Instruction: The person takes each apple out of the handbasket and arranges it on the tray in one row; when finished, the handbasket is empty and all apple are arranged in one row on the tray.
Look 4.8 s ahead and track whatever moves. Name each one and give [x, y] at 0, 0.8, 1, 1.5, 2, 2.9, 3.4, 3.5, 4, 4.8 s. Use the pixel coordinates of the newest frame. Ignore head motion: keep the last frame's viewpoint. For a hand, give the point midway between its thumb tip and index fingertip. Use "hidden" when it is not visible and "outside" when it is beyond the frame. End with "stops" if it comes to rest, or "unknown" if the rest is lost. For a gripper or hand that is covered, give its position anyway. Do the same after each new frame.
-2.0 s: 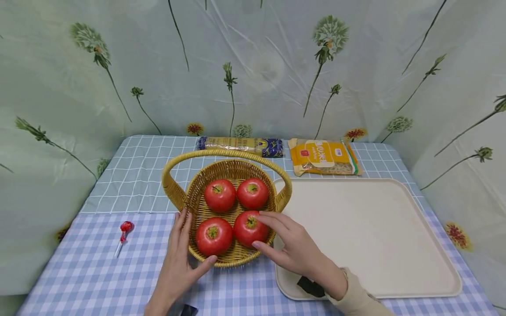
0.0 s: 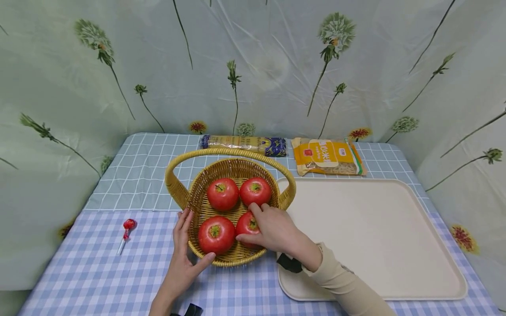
red apple: [251, 228] [250, 222] [250, 220] [252, 222] [264, 228] [306, 230] [313, 220] [313, 220] [312, 221] [308, 221]
right hand: [242, 226] [238, 220] [238, 219] [240, 220] [254, 229] [299, 228] [307, 215] [307, 214] [305, 215] [300, 215]

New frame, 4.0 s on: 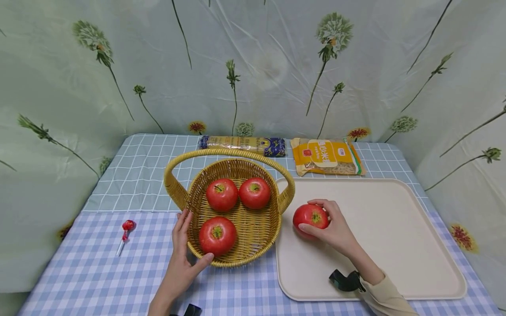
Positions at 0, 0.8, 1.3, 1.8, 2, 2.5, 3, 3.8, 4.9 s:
right hand: [304, 215] [300, 215] [300, 213] [300, 213] [300, 213] [307, 212] [293, 223] [247, 228] [213, 234]

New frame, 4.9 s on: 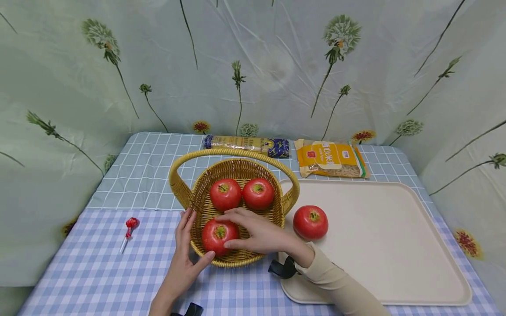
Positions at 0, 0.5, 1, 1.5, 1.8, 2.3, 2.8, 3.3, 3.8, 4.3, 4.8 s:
red apple: [221, 237] [218, 238] [218, 237] [219, 237] [221, 237] [225, 235] [225, 234] [228, 231] [233, 224] [239, 218] [247, 220]
right hand: [217, 234] [213, 234] [211, 234] [211, 235] [213, 235] [216, 235] [215, 232] [218, 229] [223, 222] [232, 215] [243, 217]

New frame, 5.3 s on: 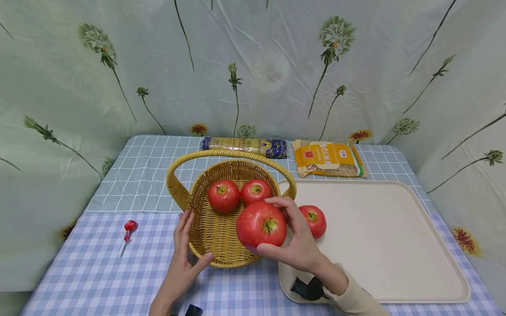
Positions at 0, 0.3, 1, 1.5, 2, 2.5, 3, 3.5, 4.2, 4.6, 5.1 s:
red apple: [262, 227] [278, 228] [319, 215] [338, 206] [345, 206] [346, 211] [344, 215] [344, 219] stops
right hand: [259, 222] [276, 224] [322, 209] [344, 203] [350, 203] [348, 206] [346, 211] [345, 214] [344, 213] [344, 214] [348, 212]

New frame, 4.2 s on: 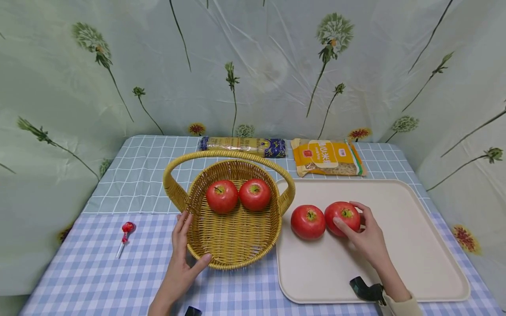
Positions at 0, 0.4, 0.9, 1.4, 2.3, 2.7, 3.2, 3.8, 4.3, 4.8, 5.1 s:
right hand: [344, 213] [344, 213] [348, 211] [352, 209] [273, 225] [241, 222] [214, 198] [212, 186] [213, 190] [211, 193] [210, 195]

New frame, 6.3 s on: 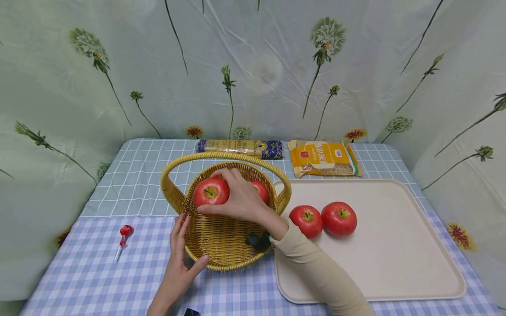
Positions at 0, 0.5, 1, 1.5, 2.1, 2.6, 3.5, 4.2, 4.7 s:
red apple: [212, 195] [214, 203] [223, 220] [245, 229] [291, 218] [333, 204] [369, 194] [376, 206] [372, 211]
right hand: [203, 193] [205, 201] [214, 219] [239, 226] [290, 212] [337, 198] [375, 191] [382, 201] [378, 205]

